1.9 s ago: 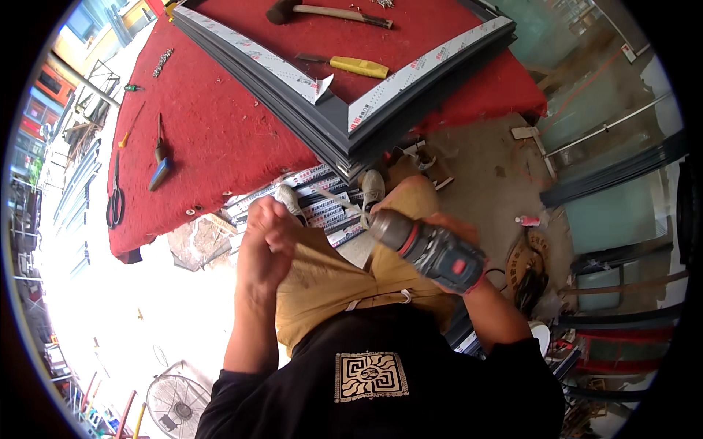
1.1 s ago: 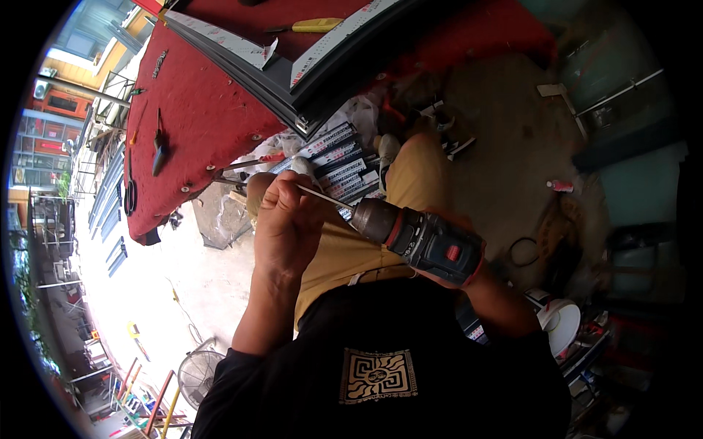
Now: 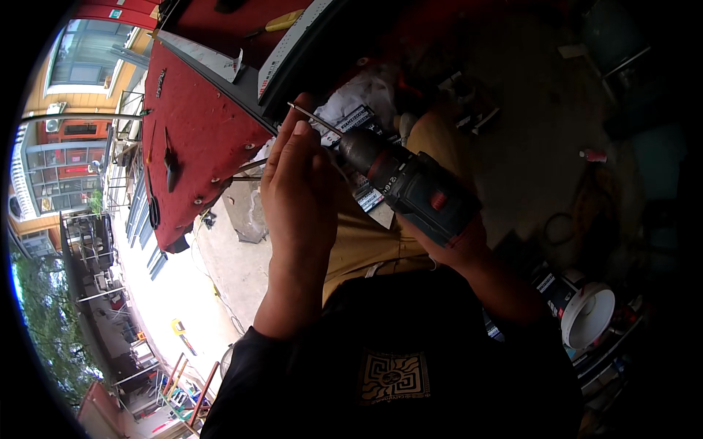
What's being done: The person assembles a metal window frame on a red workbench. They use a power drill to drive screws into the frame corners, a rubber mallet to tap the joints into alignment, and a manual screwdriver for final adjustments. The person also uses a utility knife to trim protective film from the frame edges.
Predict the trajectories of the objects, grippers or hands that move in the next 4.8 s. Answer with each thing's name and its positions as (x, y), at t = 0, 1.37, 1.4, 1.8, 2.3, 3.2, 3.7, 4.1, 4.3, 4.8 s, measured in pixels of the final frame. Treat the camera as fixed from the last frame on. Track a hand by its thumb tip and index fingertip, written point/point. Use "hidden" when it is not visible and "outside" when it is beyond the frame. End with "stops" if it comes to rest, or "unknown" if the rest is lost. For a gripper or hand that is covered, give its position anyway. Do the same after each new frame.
cordless power drill: (415, 191) (405, 161) (404, 161) (416, 158) (426, 154) (418, 164) (438, 165) (433, 166) (434, 163) (425, 163)
left hand: (297, 126)/(306, 98) (231, 34)/(239, 28) (239, 33)/(246, 26) (258, 26)/(261, 21) (259, 24)/(261, 19) (260, 25)/(261, 19) (253, 21)/(262, 14) (244, 18)/(254, 10) (242, 18)/(248, 8) (256, 24)/(258, 11)
right hand: (399, 215)/(402, 182) (391, 191)/(390, 152) (390, 192)/(389, 154) (392, 196)/(391, 156) (402, 190)/(403, 159) (430, 144)/(420, 108) (446, 131)/(432, 108) (449, 134)/(429, 105) (448, 135)/(427, 106) (433, 141)/(419, 106)

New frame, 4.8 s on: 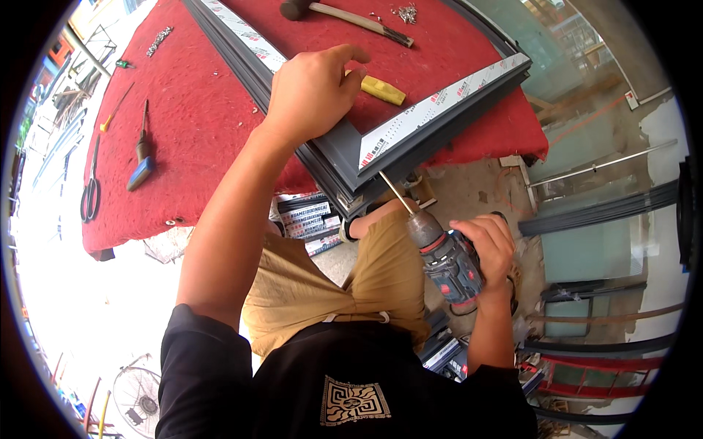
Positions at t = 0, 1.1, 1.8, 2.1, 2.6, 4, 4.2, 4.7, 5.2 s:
cordless power drill: (447, 261) (450, 258) (470, 250) (483, 253) (496, 250) (412, 326) (422, 319) (348, 327) (275, 265)
left hand: (355, 71)/(358, 55) (355, 70)/(357, 56) (317, 89)/(333, 81) (327, 253)/(334, 250) (333, 257)/(341, 252) (320, 277)/(322, 273) (319, 284)/(318, 281) (310, 214)/(326, 217) (314, 182)/(318, 164)
right hand: (455, 247)/(458, 223) (478, 233)/(476, 219) (493, 230)/(489, 208) (507, 232)/(500, 207) (515, 224)/(510, 202) (390, 323)/(391, 305) (385, 333)/(390, 313) (327, 326)/(334, 297) (257, 285)/(280, 240)

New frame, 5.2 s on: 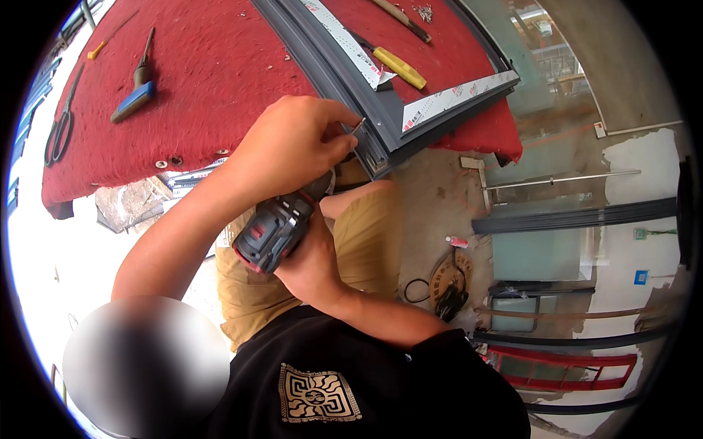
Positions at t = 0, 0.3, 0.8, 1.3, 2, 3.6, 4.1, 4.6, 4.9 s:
cordless power drill: (277, 227) (274, 223) (262, 198) (258, 189) (251, 165) (267, 189) (266, 191) (259, 193) (254, 192)
left hand: (346, 140)/(348, 124) (355, 144)/(364, 124) (353, 140)/(369, 123) (167, 207)/(204, 133) (267, 183)/(277, 166) (303, 219)/(297, 213) (301, 219)/(297, 214) (293, 216)/(290, 216) (288, 215)/(281, 214)
right hand: (252, 250)/(286, 199) (240, 246)/(285, 186) (218, 221)/(264, 165) (217, 210)/(247, 168) (365, 204)/(374, 173) unknown

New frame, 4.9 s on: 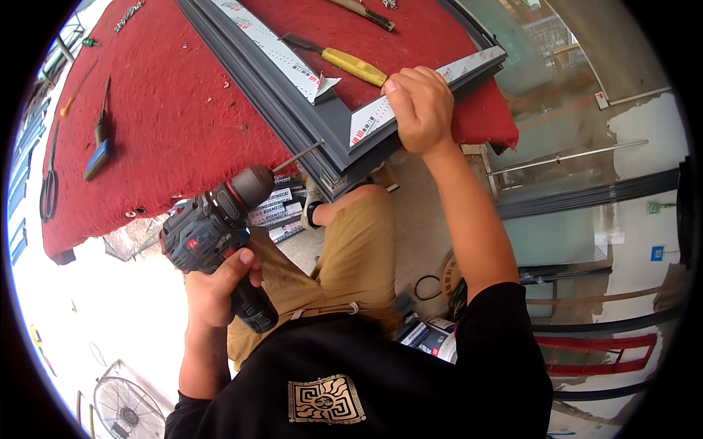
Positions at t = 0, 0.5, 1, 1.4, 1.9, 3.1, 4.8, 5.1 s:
cordless power drill: (211, 230) (211, 225) (204, 229) (205, 230) (207, 227) (180, 82) (159, 90) (159, 90)
rubber mallet with wooden handle: (349, 4) (349, 4) (349, 4) (349, 4) (349, 4) (349, 4) (465, 5) (322, 265)
left hand: (244, 250)/(242, 247) (222, 249)/(237, 231) (212, 253)/(227, 233) (214, 252)/(227, 227) (221, 248)/(231, 221) (169, 119)/(164, 50) (286, 78)/(289, 43) (288, 56)/(294, 40)
right hand: (387, 83)/(393, 94) (384, 83)/(387, 93) (365, 91)/(377, 100) (327, 122)/(354, 124) (321, 123)/(359, 124) (370, 33)/(377, 27) (458, 103)/(473, 89) (344, 309)/(349, 279)

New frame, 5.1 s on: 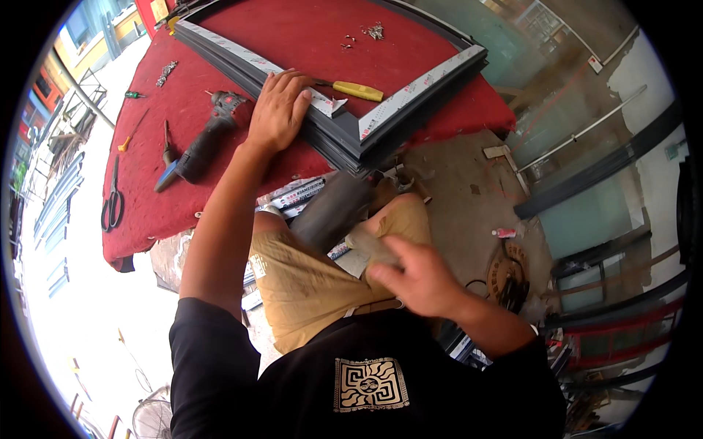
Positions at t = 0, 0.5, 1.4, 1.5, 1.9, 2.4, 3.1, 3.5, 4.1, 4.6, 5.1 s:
rubber mallet with wooden handle: (354, 232) (304, 234) (328, 204) (324, 226) (350, 244) (432, 62) (346, 41) (367, 76) (381, 100) (392, 83) (394, 99)
right hand: (374, 265)/(377, 244) (338, 255)/(341, 239) (345, 241)/(350, 246) (348, 260)/(349, 254) (371, 274)/(367, 260) (455, 101)/(454, 83) (383, 47)/(374, 44) (403, 66)/(395, 65) (416, 120)/(406, 93) (418, 110)/(412, 81) (430, 123)/(419, 97)

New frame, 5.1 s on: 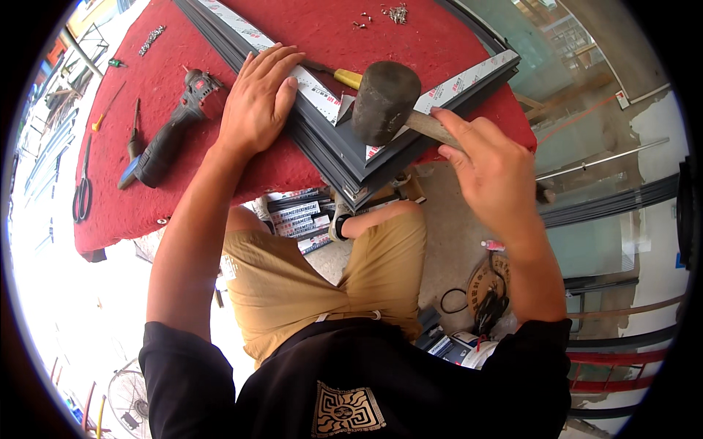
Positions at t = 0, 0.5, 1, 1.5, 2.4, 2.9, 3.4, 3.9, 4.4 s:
rubber mallet with wooden handle: (411, 117) (433, 95) (408, 96) (457, 87) (398, 58) (391, 59) (365, 23) (306, 27) (311, 28)
left hand: (293, 78)/(299, 54) (292, 78)/(300, 52) (289, 77)/(299, 52) (293, 78)/(301, 54) (336, 165)/(344, 125) (367, 145)/(340, 141) (324, 149)/(300, 144) (233, 156)/(238, 110) (175, 123)/(157, 104)
right hand: (449, 149)/(442, 113) (460, 134)/(462, 96) (438, 138)/(436, 97) (466, 129)/(477, 100) (414, 86)/(416, 69) (411, 86)/(411, 70) (384, 39)/(389, 25) (317, 33)/(317, 24) (368, 59)/(369, 44)

